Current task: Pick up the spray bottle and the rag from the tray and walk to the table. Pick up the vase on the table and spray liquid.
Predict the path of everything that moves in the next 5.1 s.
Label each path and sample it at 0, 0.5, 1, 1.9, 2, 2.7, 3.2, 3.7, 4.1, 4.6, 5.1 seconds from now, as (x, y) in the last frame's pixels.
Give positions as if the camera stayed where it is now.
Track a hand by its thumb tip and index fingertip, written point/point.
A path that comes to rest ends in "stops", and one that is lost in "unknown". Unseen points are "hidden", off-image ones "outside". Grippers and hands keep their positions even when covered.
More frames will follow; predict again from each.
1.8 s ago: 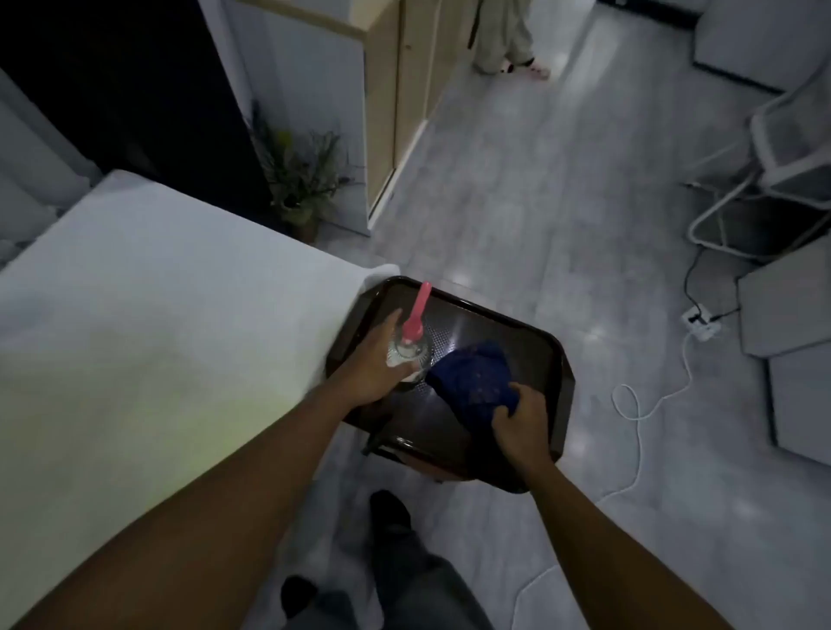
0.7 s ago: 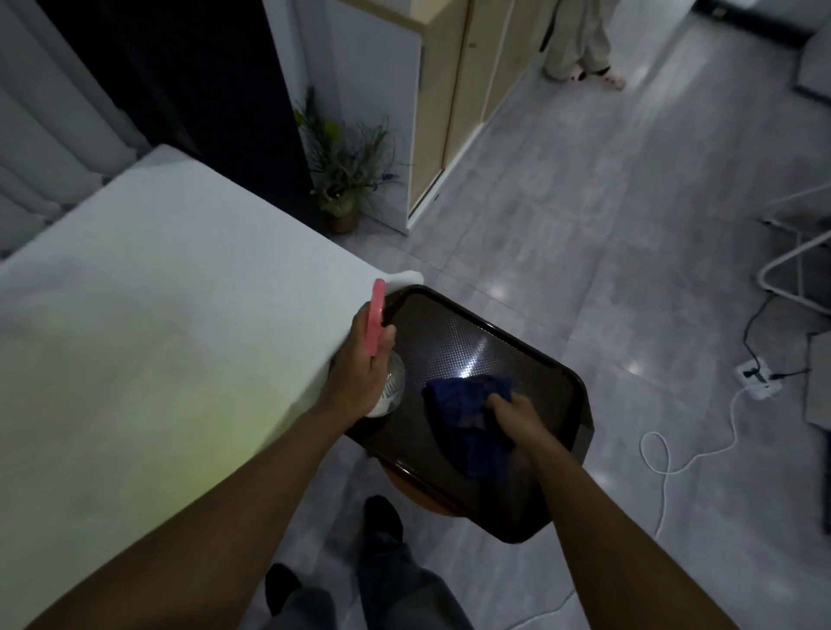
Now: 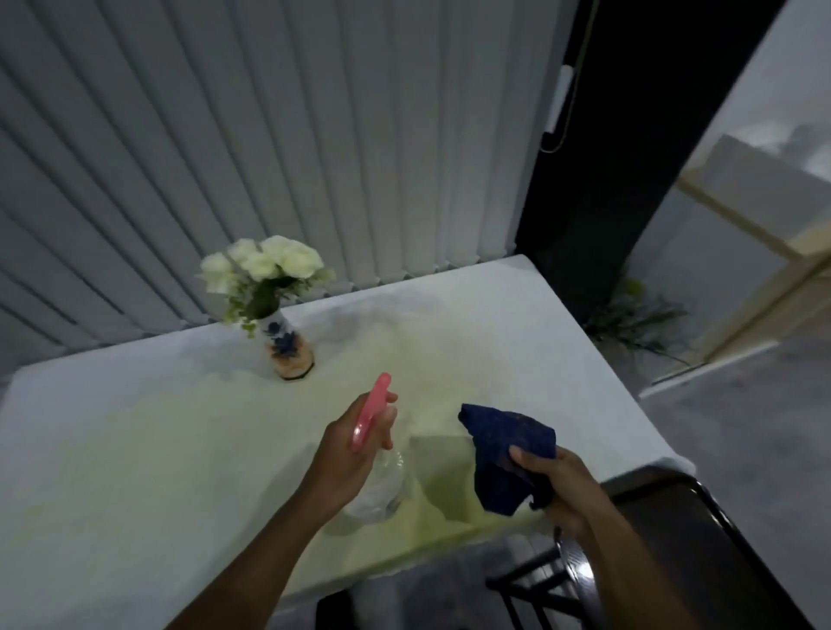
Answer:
clear spray bottle with pink trigger: (375, 468) (220, 476) (192, 492) (205, 459) (207, 444) (201, 340) (198, 367) (183, 332) (195, 336) (274, 358) (284, 360)
dark blue rag: (506, 455) (305, 339) (335, 404) stops
blue-patterned white vase with white roses: (278, 333) (278, 333) (278, 333) (245, 306) (241, 285) (212, 191) (225, 176) (265, 181) (265, 175) (232, 177) (227, 192)
left hand: (393, 408)/(397, 383) (189, 407)/(205, 387) (148, 417)/(168, 410) (165, 376)/(185, 379) (165, 353)/(191, 359) (140, 212)/(179, 259) (134, 246)/(179, 276) (117, 213)/(168, 248) (130, 216)/(190, 255) (229, 247)/(243, 270) (241, 248)/(258, 266)
right hand: (509, 455)/(508, 451) (335, 339)/(343, 330) (358, 402)/(392, 373) (230, 289)/(247, 271) (220, 269)/(237, 251) (198, 158)/(209, 143) (202, 139)/(210, 129) (254, 139)/(237, 122) (241, 140)/(239, 122) (177, 134)/(215, 114) (174, 150)/(212, 132)

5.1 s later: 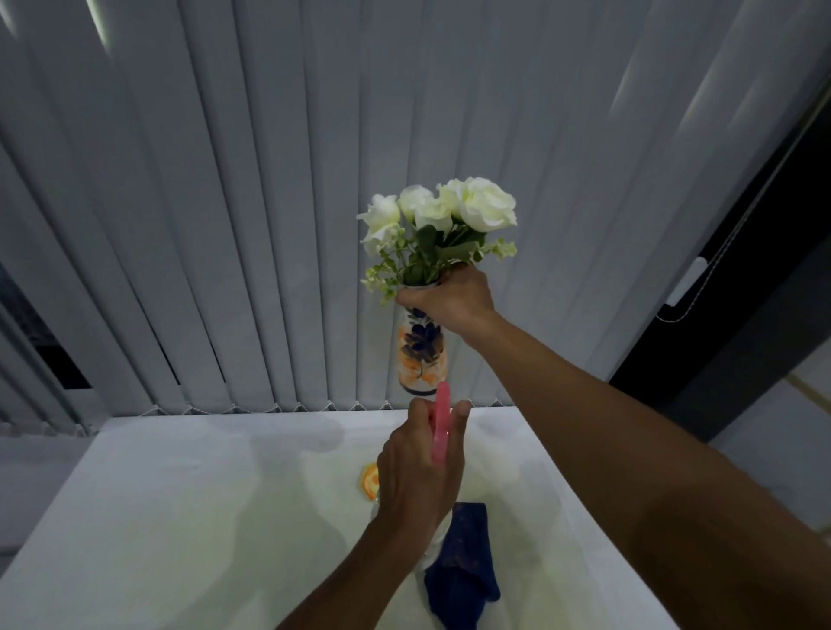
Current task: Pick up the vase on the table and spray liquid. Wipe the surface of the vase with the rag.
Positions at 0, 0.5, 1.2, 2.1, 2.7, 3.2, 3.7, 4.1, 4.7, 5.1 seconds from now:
clear spray bottle with pink trigger: (428, 507) (383, 506) (317, 519) (314, 533) stops
dark blue rag: (462, 565) (462, 565) (462, 565) (462, 565) (455, 553) (465, 572) (479, 384) (473, 270) (453, 329) (478, 398)
blue-patterned white vase with white roses: (422, 330) (420, 370) (391, 451) (388, 453) (390, 449) (391, 442) (394, 376) (417, 321) (439, 301) (441, 305)
left hand: (461, 407)/(443, 411) (396, 446)/(391, 429) (332, 484)/(326, 453) (382, 485)/(390, 463) (404, 443)/(392, 429) (404, 422)/(386, 412) (406, 335)/(388, 337) (434, 262)/(417, 283) (471, 244)/(439, 275) (465, 241)/(439, 270)
right hand: (398, 291)/(420, 276) (400, 339)/(425, 322) (375, 437)/(397, 417) (375, 444)/(387, 422) (448, 539)/(446, 493) (457, 564)/(456, 540) (478, 381)/(474, 377) (421, 309)/(421, 289) (418, 372)/(417, 353) (458, 428)/(466, 415)

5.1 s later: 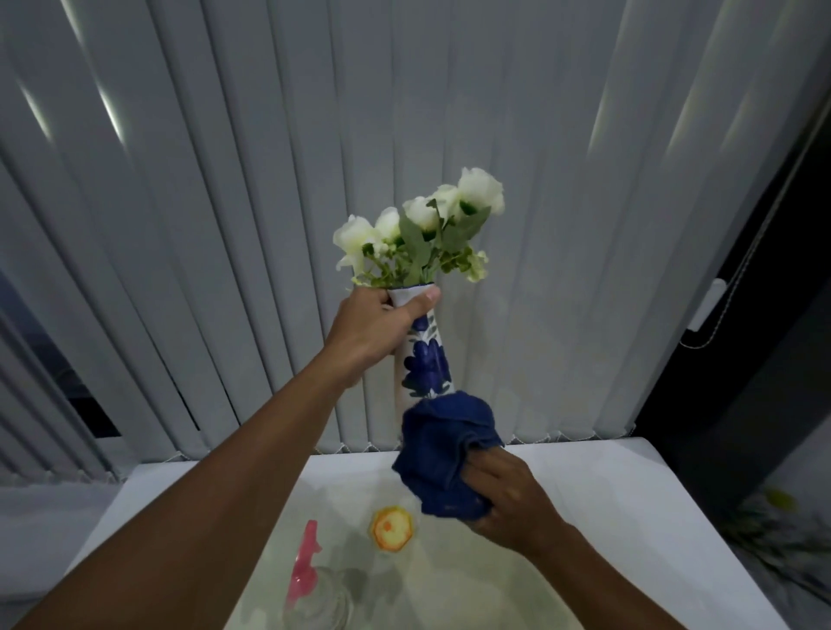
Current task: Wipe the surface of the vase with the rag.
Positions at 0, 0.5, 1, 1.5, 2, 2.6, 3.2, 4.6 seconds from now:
dark blue rag: (445, 451) (474, 392) (475, 413) (417, 436) (452, 397) (463, 346) (475, 421) (435, 464)
left hand: (439, 288)/(421, 315) (438, 282)/(430, 309) (440, 279)/(438, 300) (439, 283)/(426, 306) (430, 288)/(434, 295) (447, 296)/(450, 300) (448, 289)/(452, 301) (434, 284)/(448, 292)
right hand: (442, 478)/(452, 464) (463, 386)/(442, 388) (473, 406)/(440, 408) (376, 474)/(396, 409) (430, 441)/(429, 409) (463, 355)/(451, 360) (468, 402)/(440, 401) (457, 376)/(410, 398)

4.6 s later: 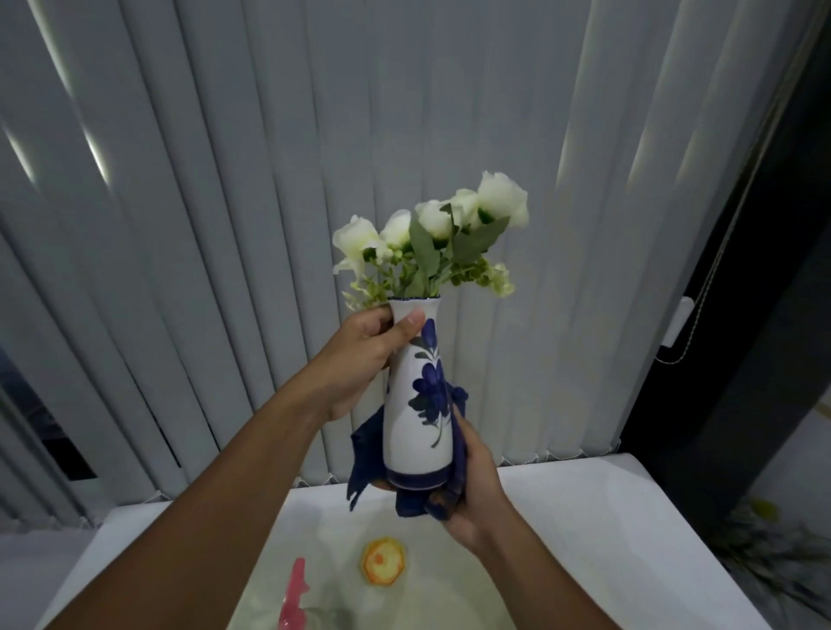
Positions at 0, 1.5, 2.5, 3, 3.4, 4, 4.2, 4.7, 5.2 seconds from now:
dark blue rag: (422, 494) (461, 416) (448, 378) (437, 400) (406, 527) (445, 490) (447, 422) (428, 483) (430, 571)
blue-patterned white vase with white roses: (418, 378) (426, 399) (414, 401) (407, 398) (423, 388) (409, 406) (410, 422) (405, 398) (398, 439)
left hand: (416, 315)/(430, 321) (440, 334)/(448, 339) (426, 336)/(430, 346) (423, 333)/(428, 343) (419, 328)/(434, 329) (422, 341)/(423, 351) (434, 356)/(432, 362) (425, 345)/(408, 355) (400, 411)/(395, 408)
right hand: (441, 403)/(397, 427) (451, 393)/(429, 407) (433, 414)/(428, 395) (431, 429)/(422, 401) (444, 451)/(416, 454) (442, 458)/(426, 457) (437, 402)/(423, 415) (421, 495)/(414, 459) (447, 530)/(432, 550)

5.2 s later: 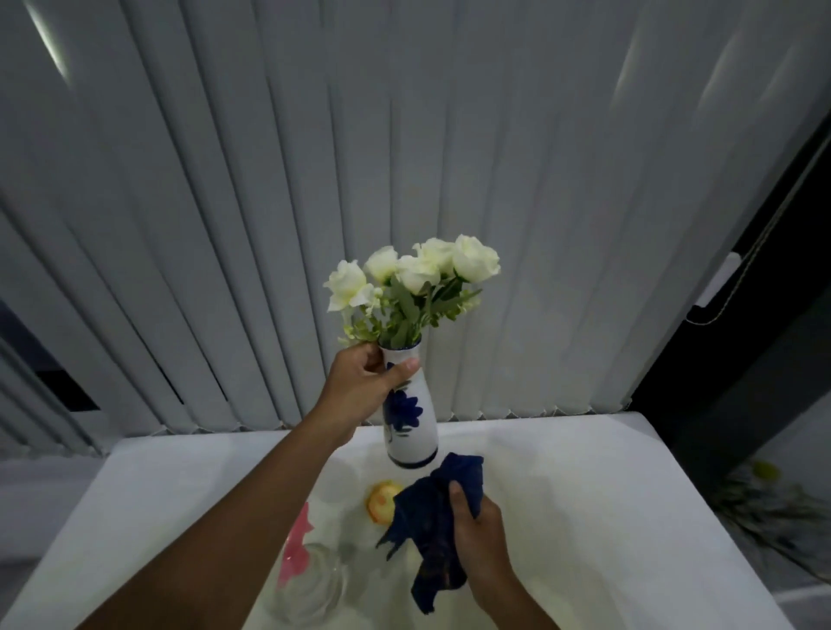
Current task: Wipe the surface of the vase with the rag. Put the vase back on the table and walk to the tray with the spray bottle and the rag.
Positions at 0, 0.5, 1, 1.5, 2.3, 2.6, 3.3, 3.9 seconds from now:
clear spray bottle with pink trigger: (305, 574) (305, 574) (305, 574) (305, 574) (305, 574) (286, 572) outside outside
dark blue rag: (434, 522) (452, 596) (456, 603) (454, 607) (407, 602) (403, 597) outside outside
blue-patterned white vase with white roses: (406, 392) (393, 461) (390, 476) (389, 477) (383, 475) (383, 475) (383, 475) hidden
left hand: (410, 364)/(405, 360) (404, 455)/(391, 433) (401, 466)/(386, 445) (400, 473)/(385, 454) (288, 594)/(315, 521) (316, 562)/(322, 513) outside/(699, 627) outside
right hand: (453, 484)/(437, 502) (457, 551)/(452, 557) (456, 563)/(455, 561) (455, 569)/(454, 567) (409, 564)/(412, 561) (406, 570)/(413, 558) outside outside

